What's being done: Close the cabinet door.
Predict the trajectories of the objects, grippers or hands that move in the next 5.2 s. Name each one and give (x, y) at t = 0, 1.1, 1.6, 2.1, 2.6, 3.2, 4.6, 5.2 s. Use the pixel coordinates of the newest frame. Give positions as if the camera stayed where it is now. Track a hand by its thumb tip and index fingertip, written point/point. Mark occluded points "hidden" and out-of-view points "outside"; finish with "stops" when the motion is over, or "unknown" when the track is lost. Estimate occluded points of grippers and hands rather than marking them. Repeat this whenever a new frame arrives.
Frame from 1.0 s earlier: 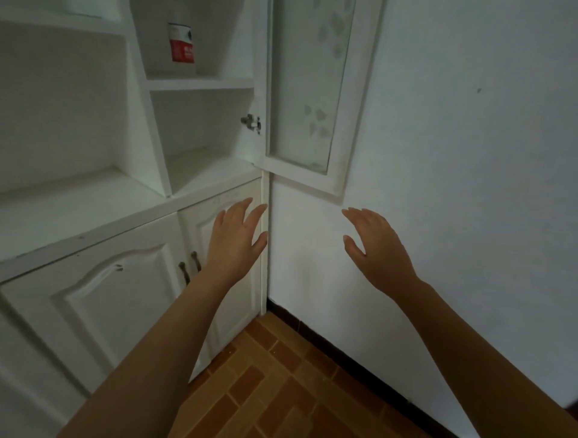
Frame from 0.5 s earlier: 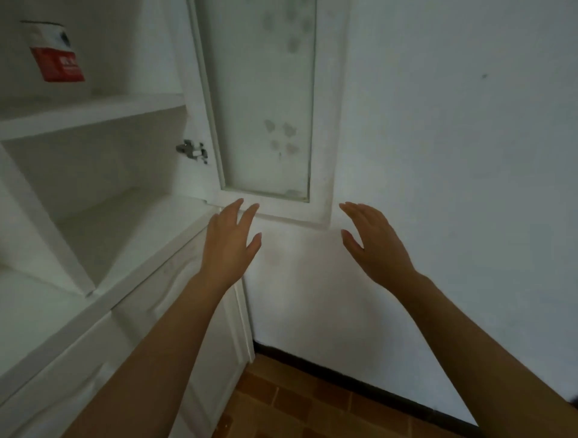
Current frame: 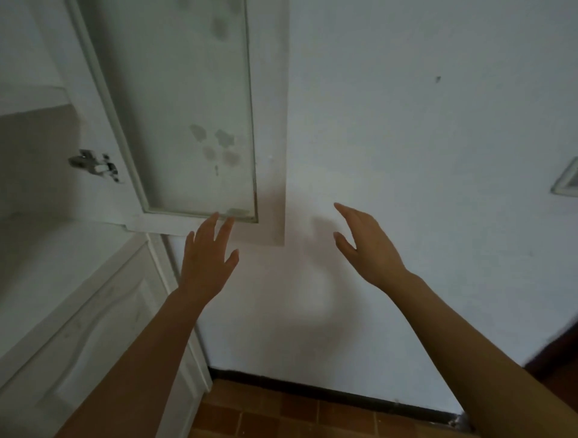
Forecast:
white cabinet door with glass panel: (181, 108) (191, 108) (156, 115) (99, 142) (57, 152) outside outside outside
left hand: (236, 248)/(227, 215) (220, 247)/(212, 202) (208, 260)/(198, 214) (144, 302)/(132, 255) (68, 350)/(42, 300) outside outside outside
right hand: (334, 232)/(336, 202) (281, 183)/(280, 161) (264, 204)/(265, 180) (232, 229)/(237, 201) (137, 274)/(148, 204) outside outside outside

